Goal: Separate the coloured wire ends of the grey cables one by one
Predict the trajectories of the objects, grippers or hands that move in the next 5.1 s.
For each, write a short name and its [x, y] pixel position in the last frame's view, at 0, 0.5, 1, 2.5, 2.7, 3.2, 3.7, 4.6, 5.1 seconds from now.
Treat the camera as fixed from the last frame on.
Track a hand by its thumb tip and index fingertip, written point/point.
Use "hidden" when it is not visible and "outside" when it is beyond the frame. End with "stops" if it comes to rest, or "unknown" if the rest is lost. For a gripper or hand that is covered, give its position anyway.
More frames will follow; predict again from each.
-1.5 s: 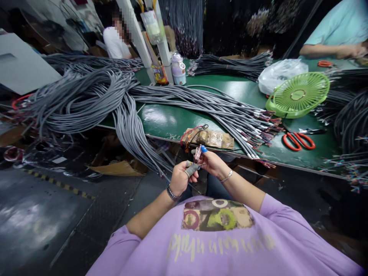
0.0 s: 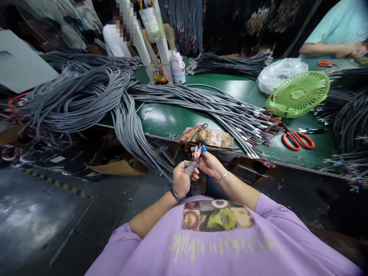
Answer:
right hand: [202, 144]/[195, 152] [202, 143]/[195, 152] [200, 162]/[198, 165] [200, 145]/[193, 151] [203, 144]/[195, 152] [200, 146]/[195, 153] [198, 148]/[197, 154] [202, 143]/[194, 150] [206, 150]/[200, 159]

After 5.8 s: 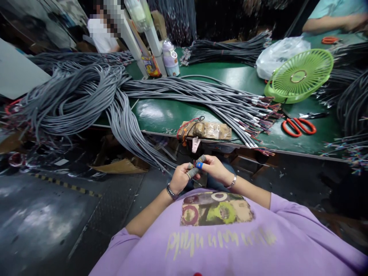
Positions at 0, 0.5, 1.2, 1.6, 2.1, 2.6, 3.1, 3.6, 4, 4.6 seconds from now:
grey cable with coloured wire ends: [181, 172] [181, 172] [177, 171] [178, 165] [180, 164] [179, 167] [179, 165] [177, 168] [178, 171] [178, 171]
left hand: [200, 170]/[198, 173] [201, 171]/[199, 171] [194, 163]/[194, 167] [195, 157]/[194, 161] [197, 156]/[196, 161] [196, 160]/[195, 164] [196, 157]/[195, 161] [192, 161]/[192, 164] [199, 170]/[197, 173] [197, 166]/[196, 169]
right hand: [197, 165]/[198, 166] [194, 165]/[195, 167] [201, 149]/[199, 155] [197, 138]/[193, 147] [200, 135]/[193, 145] [196, 141]/[192, 147] [198, 136]/[192, 146] [199, 152]/[196, 158] [193, 165]/[194, 165] [192, 159]/[194, 163]

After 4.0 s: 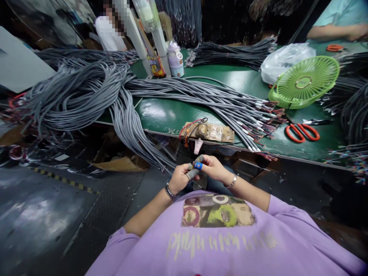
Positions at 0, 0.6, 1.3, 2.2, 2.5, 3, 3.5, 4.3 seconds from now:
grey cable with coloured wire ends: [180, 172] [180, 172] [179, 172] [179, 164] [180, 164] [179, 167] [180, 165] [180, 171]
left hand: [200, 172]/[199, 174] [199, 168]/[198, 171] [195, 166]/[195, 170] [197, 157]/[196, 160] [198, 158]/[197, 161] [198, 162]/[196, 166] [194, 157]/[193, 160] [197, 166]/[195, 170]
right hand: [195, 166]/[196, 166] [194, 161]/[196, 164] [194, 162]/[196, 164] [203, 139]/[196, 149] [202, 136]/[196, 146] [202, 140]/[196, 148] [201, 139]/[194, 145] [193, 163]/[196, 162]

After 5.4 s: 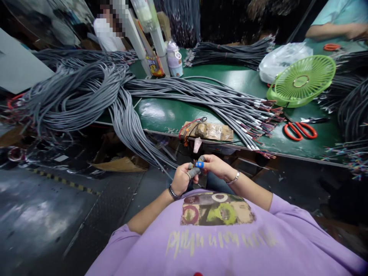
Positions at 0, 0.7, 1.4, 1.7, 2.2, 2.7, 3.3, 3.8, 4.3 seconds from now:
grey cable with coloured wire ends: [181, 172] [182, 173] [179, 173] [180, 173] [180, 171] [178, 171] [179, 164] [180, 164] [179, 169]
left hand: [200, 169]/[196, 173] [202, 171]/[198, 176] [197, 169]/[195, 173] [197, 168]/[195, 173] [197, 167]/[196, 171] [193, 164]/[193, 169] [193, 155]/[193, 159] [195, 156]/[194, 160] [194, 163]/[193, 167]
right hand: [196, 165]/[200, 166] [198, 163]/[199, 163] [194, 165]/[195, 159] [195, 164]/[196, 159] [194, 162]/[197, 158] [195, 160]/[198, 157] [199, 140]/[196, 147] [199, 138]/[194, 143] [196, 153]/[193, 157]

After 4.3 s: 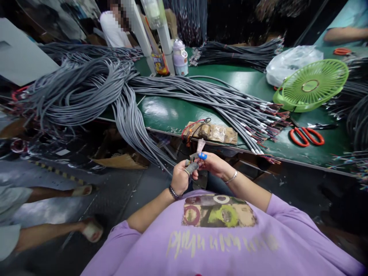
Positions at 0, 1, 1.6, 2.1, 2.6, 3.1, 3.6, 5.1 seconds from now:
left hand: [196, 164]/[195, 168] [195, 162]/[195, 167] [197, 156]/[196, 161] [198, 158]/[197, 163] [197, 164]/[196, 168] [199, 166]/[198, 171] [193, 154]/[192, 158] [193, 161]/[191, 157]
right hand: [199, 154]/[195, 158] [206, 144]/[201, 154] [203, 140]/[198, 147] [201, 140]/[197, 146] [202, 158]/[203, 163] [204, 152]/[204, 159] [201, 141]/[199, 149] [212, 149]/[207, 153]

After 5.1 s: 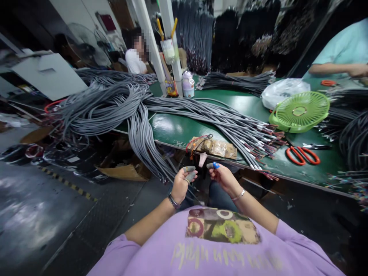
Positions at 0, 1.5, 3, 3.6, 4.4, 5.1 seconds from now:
bunch of grey cables: hidden [190, 127] [167, 166] [159, 168] [158, 162] [162, 163]
left hand: [195, 172]/[194, 169] [193, 130]/[194, 126] [212, 211]/[213, 205] [195, 202]/[195, 208] [189, 182]/[191, 185] [199, 189]/[196, 199]
right hand: [213, 163]/[209, 166] [222, 158]/[222, 159] [223, 157]/[221, 155] [193, 194]/[192, 192] [197, 197]/[196, 200] [198, 191]/[200, 195]

